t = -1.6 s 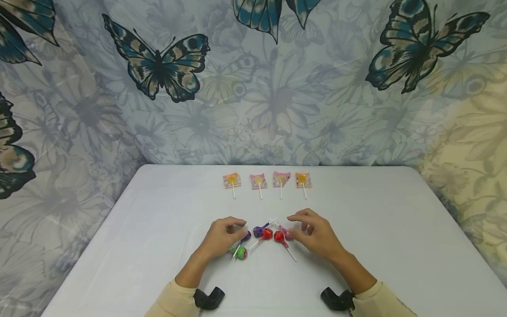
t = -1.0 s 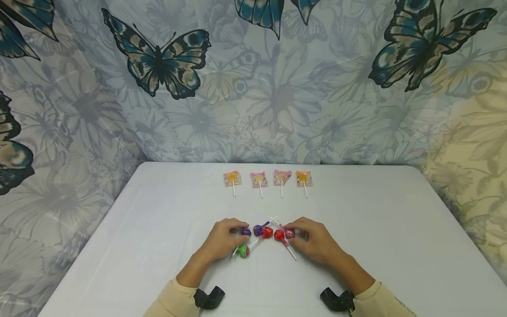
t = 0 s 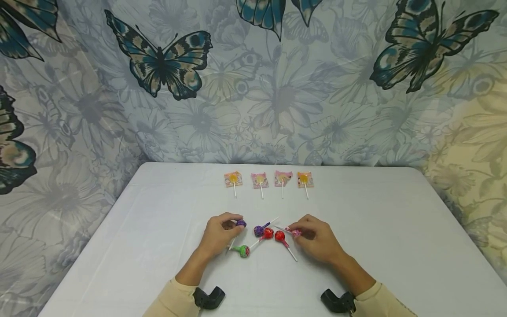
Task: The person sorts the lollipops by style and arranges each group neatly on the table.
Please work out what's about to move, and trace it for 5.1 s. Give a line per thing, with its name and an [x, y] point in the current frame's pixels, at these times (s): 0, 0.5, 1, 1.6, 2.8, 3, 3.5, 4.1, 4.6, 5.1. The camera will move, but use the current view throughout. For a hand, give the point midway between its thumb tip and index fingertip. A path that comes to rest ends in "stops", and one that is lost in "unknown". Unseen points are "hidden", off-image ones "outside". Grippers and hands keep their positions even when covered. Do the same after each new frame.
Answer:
purple round lollipop: [239, 226] [235, 219] [235, 218] [227, 211] [223, 203] stops
pink round lollipop: [293, 232] [297, 226] [301, 222] [297, 226] [295, 229] [295, 230] [295, 230] [296, 229] [294, 226] [282, 215]
left hand: [250, 224] [244, 218] [244, 218] [235, 209] [231, 201] stops
right hand: [299, 234] [305, 225] [305, 221] [303, 224] [300, 227] [300, 227] [300, 227] [300, 227] [299, 224] [287, 213]

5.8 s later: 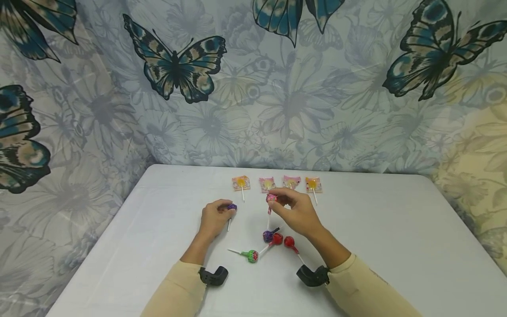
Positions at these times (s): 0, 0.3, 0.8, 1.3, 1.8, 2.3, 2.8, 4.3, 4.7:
pink round lollipop: [271, 203] [258, 199] [247, 207] [245, 212] stops
right hand: [276, 199] [262, 195] [252, 202] [250, 206] [250, 209] [249, 208] [259, 200] [297, 228] [297, 231]

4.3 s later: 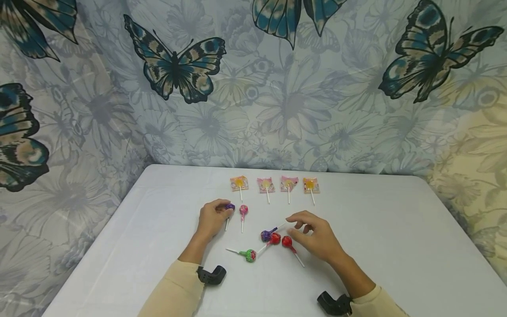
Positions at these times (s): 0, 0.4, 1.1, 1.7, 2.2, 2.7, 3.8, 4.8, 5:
red round lollipop: [289, 244] [289, 244] [288, 242] [288, 243] [289, 239] [291, 233] [276, 208] [262, 202] [261, 204]
right hand: [295, 228] [295, 230] [291, 242] [292, 244] [294, 240] [296, 234] [281, 208] [267, 201] [266, 204]

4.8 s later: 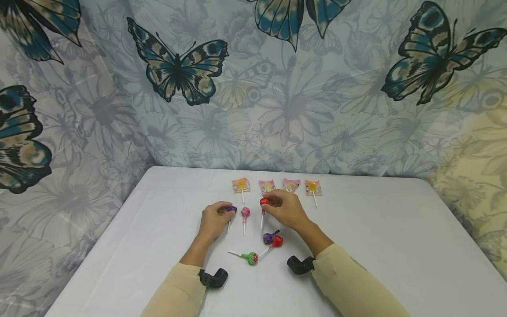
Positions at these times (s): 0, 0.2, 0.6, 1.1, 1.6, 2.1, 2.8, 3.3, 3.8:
red round lollipop: [264, 204] [263, 206] [262, 210] [261, 213] stops
right hand: [269, 203] [268, 206] [267, 210] [267, 213] [266, 213] [266, 213] [275, 216] [283, 235] [278, 238]

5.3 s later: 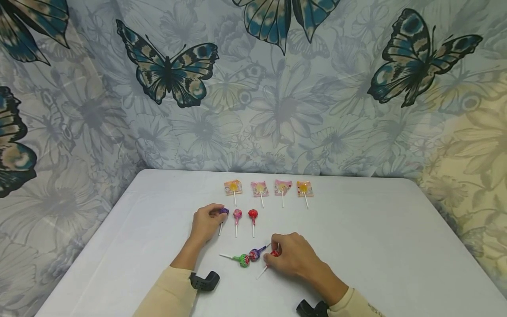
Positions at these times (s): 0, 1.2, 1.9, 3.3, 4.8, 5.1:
red round lollipop: [274, 254] [272, 240] [279, 222] [271, 204] [266, 215] [266, 216]
right hand: [277, 255] [274, 240] [283, 222] [276, 203] [272, 213] [272, 215]

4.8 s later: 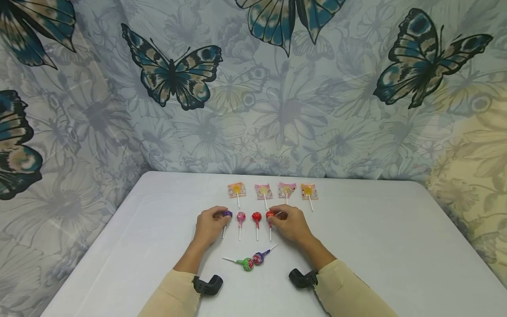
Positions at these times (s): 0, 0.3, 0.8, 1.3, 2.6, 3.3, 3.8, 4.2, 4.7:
right hand: [276, 216] [276, 218] [276, 218] [278, 214] [262, 255] [261, 261] [263, 263] stops

